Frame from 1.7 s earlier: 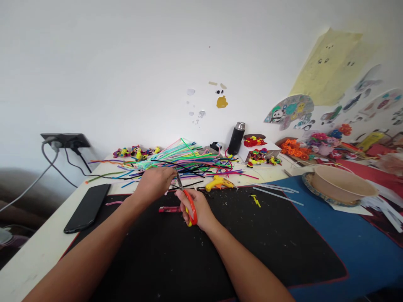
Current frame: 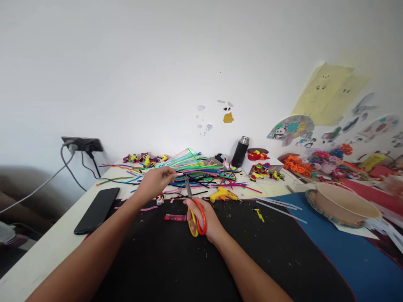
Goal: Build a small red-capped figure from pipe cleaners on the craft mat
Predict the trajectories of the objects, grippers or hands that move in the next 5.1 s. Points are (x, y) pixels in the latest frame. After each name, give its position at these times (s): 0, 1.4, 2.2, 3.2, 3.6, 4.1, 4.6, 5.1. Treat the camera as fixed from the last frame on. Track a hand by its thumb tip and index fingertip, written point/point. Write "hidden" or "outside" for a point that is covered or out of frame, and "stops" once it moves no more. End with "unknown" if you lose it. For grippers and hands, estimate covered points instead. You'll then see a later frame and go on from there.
red and yellow scissors: (194, 211) (206, 237) stops
pale pink pipe cleaner: (178, 174) (182, 184) (187, 180) (198, 211) (196, 216) (197, 218) (195, 219) (198, 216)
left hand: (176, 174)/(175, 178) (181, 184)/(179, 187) (188, 181)/(184, 185) (185, 177)/(183, 177) (184, 179)/(182, 181) (178, 184)/(178, 186) (184, 184)/(180, 187) (187, 185)/(182, 190)
right hand: (188, 199)/(185, 207) (184, 181)/(185, 187) (192, 182)/(191, 188) (188, 188)/(190, 195) (186, 191)/(187, 197) (186, 192)/(186, 197) (185, 192)/(185, 198) (187, 189)/(188, 196)

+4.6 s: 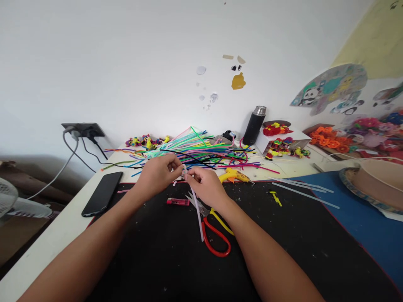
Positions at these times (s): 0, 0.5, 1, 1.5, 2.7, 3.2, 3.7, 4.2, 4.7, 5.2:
left hand: (182, 167)/(179, 171) (185, 168)/(180, 173) (186, 170)/(181, 174) (189, 167)/(184, 172) (179, 176)/(176, 180) (180, 182)/(177, 185) (182, 173)/(178, 177) (172, 175)/(170, 179) (173, 181)/(175, 183) (174, 183)/(175, 185)
right hand: (185, 175)/(186, 182) (186, 173)/(189, 180) (186, 171)/(189, 177) (189, 168)/(191, 175) (182, 181)/(186, 187) (184, 177)/(186, 183) (185, 173)/(187, 179) stops

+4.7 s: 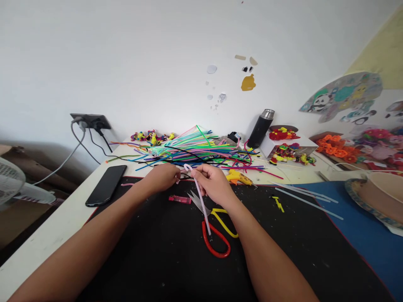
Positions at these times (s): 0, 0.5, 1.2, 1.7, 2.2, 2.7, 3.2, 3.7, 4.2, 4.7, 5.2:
left hand: (176, 178)/(177, 181) (177, 181)/(178, 182) (182, 164)/(180, 164) (186, 162)/(181, 164) (188, 164)/(184, 165) (188, 162)/(185, 164) (189, 163)/(186, 165) (189, 162)/(186, 165) (180, 176)/(180, 176) (174, 180)/(176, 182) (178, 164)/(176, 167)

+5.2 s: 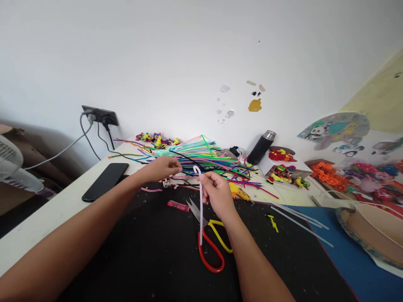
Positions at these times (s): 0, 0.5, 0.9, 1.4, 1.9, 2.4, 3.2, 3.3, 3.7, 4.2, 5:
pale pink pipe cleaner: (201, 206) (198, 209) (198, 209) (197, 210) (196, 210) (198, 211) (195, 211) (191, 212) (195, 211) stops
left hand: (183, 171)/(179, 173) (189, 170)/(183, 175) (189, 174)/(182, 179) (190, 176)/(183, 179) (196, 175)/(188, 180) (191, 179)/(185, 183) (196, 179)/(191, 179) (197, 179)/(192, 180) (197, 176)/(191, 178) (199, 175)/(193, 178) (203, 176)/(195, 179)
right hand: (200, 175)/(199, 183) (192, 180)/(192, 187) (191, 181)/(193, 188) (190, 182)/(191, 190) (192, 181)/(192, 187) (192, 180)/(191, 186) (192, 181)/(191, 188) (191, 181)/(192, 189) (192, 180)/(191, 186) (195, 177)/(195, 184) (199, 175)/(196, 184)

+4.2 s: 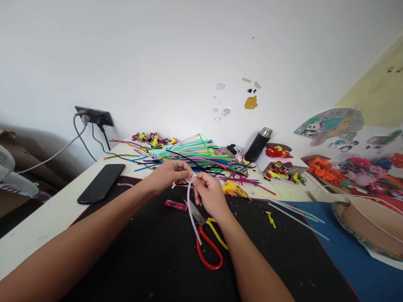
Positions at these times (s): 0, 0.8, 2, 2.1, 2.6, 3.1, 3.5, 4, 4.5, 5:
left hand: (195, 174)/(190, 177) (199, 175)/(192, 178) (193, 177)/(192, 177) (193, 177)/(192, 177) (193, 179)/(190, 179) (193, 175)/(188, 178) (193, 174)/(190, 178) (191, 177)/(187, 178) (191, 175)/(187, 177) (185, 177)/(186, 180)
right hand: (192, 176)/(192, 183) (195, 174)/(192, 183) (192, 176)/(191, 186) (191, 176)/(192, 186) (191, 177)/(190, 185) (189, 180)/(189, 183) (189, 184)/(190, 188) (189, 182)/(187, 186) (188, 183)/(187, 189) (188, 186)/(187, 191)

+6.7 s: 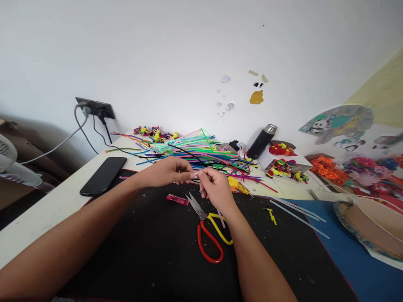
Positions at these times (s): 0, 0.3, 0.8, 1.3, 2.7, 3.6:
pale pink pipe cleaner: (220, 215) (222, 218) (219, 218) (215, 214) (214, 216) (210, 210)
left hand: (196, 177)/(191, 181) (196, 178)/(192, 180) (199, 173)/(191, 175) (197, 171)/(190, 173) (193, 175)/(189, 176) (191, 174)/(187, 176)

